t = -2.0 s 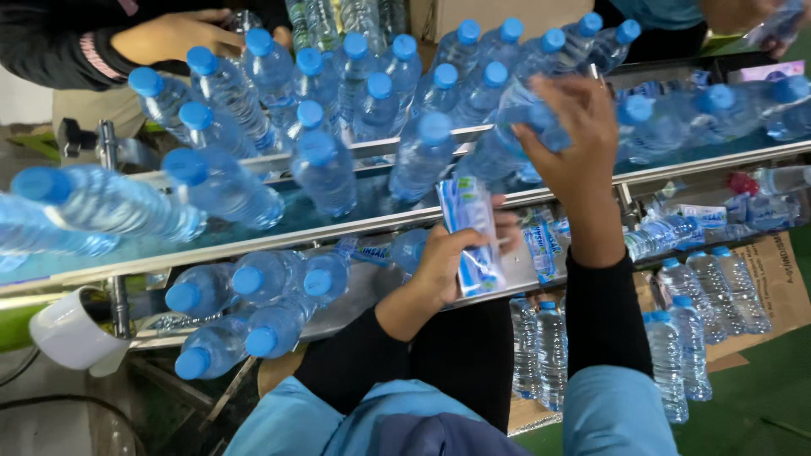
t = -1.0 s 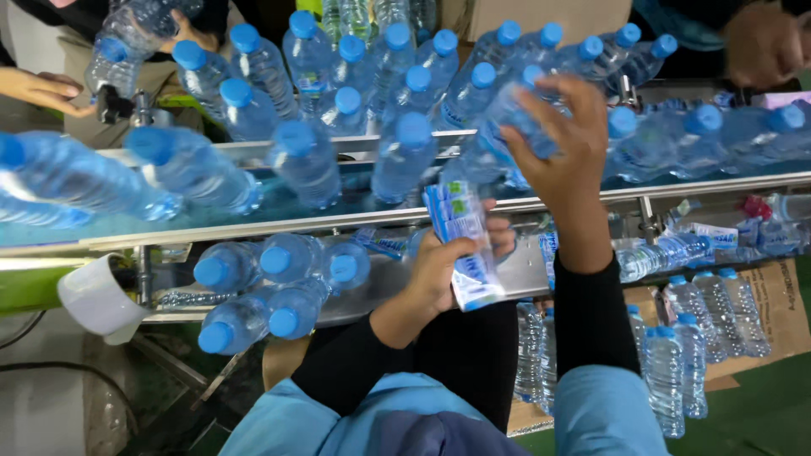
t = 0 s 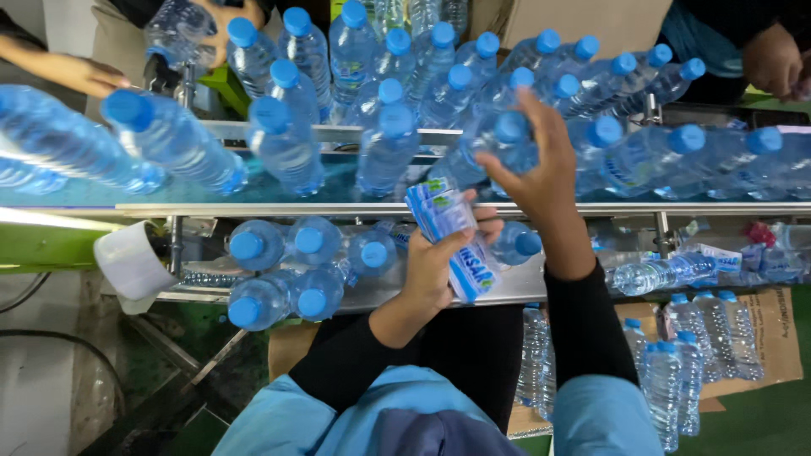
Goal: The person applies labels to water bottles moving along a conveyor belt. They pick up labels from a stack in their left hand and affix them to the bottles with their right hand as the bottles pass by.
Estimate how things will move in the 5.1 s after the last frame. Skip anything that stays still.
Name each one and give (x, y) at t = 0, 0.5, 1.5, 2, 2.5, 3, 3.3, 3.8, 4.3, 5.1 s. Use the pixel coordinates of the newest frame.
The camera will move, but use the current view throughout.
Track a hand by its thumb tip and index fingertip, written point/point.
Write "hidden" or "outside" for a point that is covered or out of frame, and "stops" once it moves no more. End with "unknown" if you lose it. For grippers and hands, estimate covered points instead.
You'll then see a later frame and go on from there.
stack of blue and white labels: (451, 238) (459, 253) (456, 258) (459, 267) (449, 258) (458, 259) (459, 256) (463, 263) (447, 260) (454, 263)
bottle sleeve label: (501, 137) (526, 163) hidden hidden hidden hidden hidden hidden hidden hidden
bottle sleeve label: hidden (498, 244) (564, 165) (564, 165) hidden hidden hidden hidden hidden hidden
bottle sleeve label: hidden hidden hidden (491, 122) (509, 166) hidden hidden hidden hidden hidden
bottle sleeve label: hidden hidden hidden hidden hidden (535, 120) (523, 161) (523, 161) hidden hidden
bottle sleeve label: hidden hidden hidden hidden hidden hidden hidden (509, 231) (509, 144) hidden
left hand: (474, 229)/(474, 194) (480, 232)/(475, 225) (493, 244)/(480, 231) (465, 231)/(481, 234) (482, 239)/(474, 229) (473, 251)/(482, 221) (487, 240)/(490, 224) (471, 226)/(478, 233) (471, 257)/(472, 216) (454, 219)/(480, 228)
right hand: (475, 155)/(520, 92) (523, 226)/(530, 229) (505, 261)/(561, 194) (496, 128)/(499, 125) (491, 254)/(546, 175) (538, 119)/(551, 93) (524, 169)/(620, 110) (582, 219)/(534, 217) (494, 151)/(501, 116) (565, 157)/(572, 156)

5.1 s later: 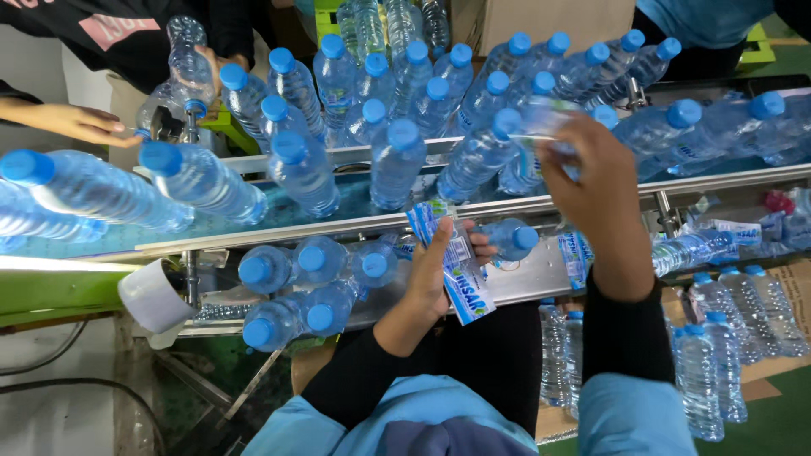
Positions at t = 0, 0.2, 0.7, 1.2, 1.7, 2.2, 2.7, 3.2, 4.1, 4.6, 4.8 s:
stack of blue and white labels: (452, 261) (452, 265) (455, 256) (452, 267) (444, 271) (458, 280) (436, 269) (453, 258) (454, 259) (467, 302) (512, 398)
bottle sleeve label: (542, 129) (531, 109) (549, 150) (549, 150) hidden hidden hidden hidden hidden hidden hidden
bottle sleeve label: hidden hidden hidden (474, 110) (490, 157) hidden hidden hidden hidden hidden hidden
bottle sleeve label: hidden hidden hidden hidden hidden (481, 150) (458, 157) hidden hidden hidden hidden
bottle sleeve label: hidden hidden hidden hidden hidden hidden hidden (511, 199) (527, 154) hidden hidden
left hand: (446, 219)/(474, 225) (457, 229)/(473, 229) (479, 237)/(469, 231) (459, 249)/(463, 229) (463, 254)/(472, 243) (444, 238)/(474, 247) (452, 250)/(469, 243) (452, 215)/(467, 226) (481, 237)/(459, 215) (480, 276)/(492, 283) (503, 437)/(516, 409)
right hand: (540, 145)/(546, 142) (510, 120)/(517, 100) (481, 249)/(503, 189) (457, 124)/(466, 108) (514, 204)/(593, 145) (498, 160)/(503, 151) (459, 169)/(537, 98) (520, 193)/(535, 190) (480, 248)/(507, 193) (501, 144)/(511, 144) (506, 135)/(507, 140)

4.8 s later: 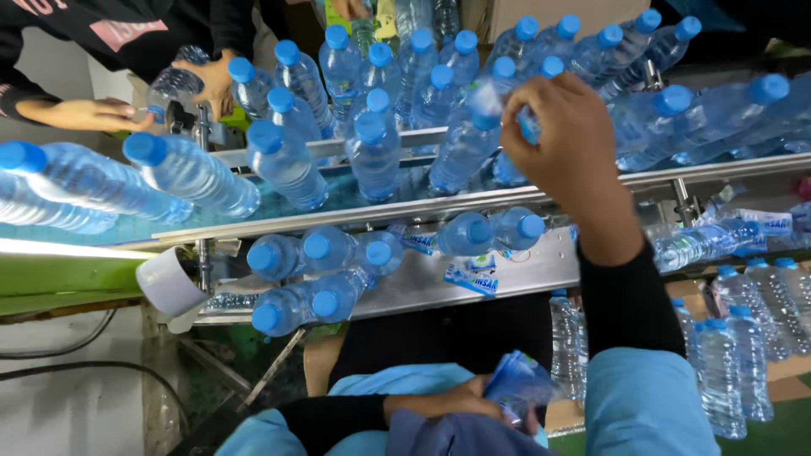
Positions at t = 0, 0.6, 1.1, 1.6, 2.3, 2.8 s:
stack of blue and white labels: (520, 386) (450, 265) (467, 250) (458, 239) (476, 248) (503, 256)
bottle sleeve label: (494, 101) (534, 141) (534, 141) hidden hidden hidden
bottle sleeve label: hidden hidden (512, 231) (630, 67) (638, 128) hidden
left hand: (509, 424)/(525, 398) (472, 275)/(485, 238) (482, 242)/(480, 234) (488, 235)/(494, 226) (500, 240)/(516, 248) (524, 247)/(532, 257)
right hand: (512, 118)/(512, 123) (519, 153)/(602, 75) (537, 227)/(546, 227) (604, 91)/(611, 94) (640, 147)/(724, 102) (629, 167)/(637, 166)

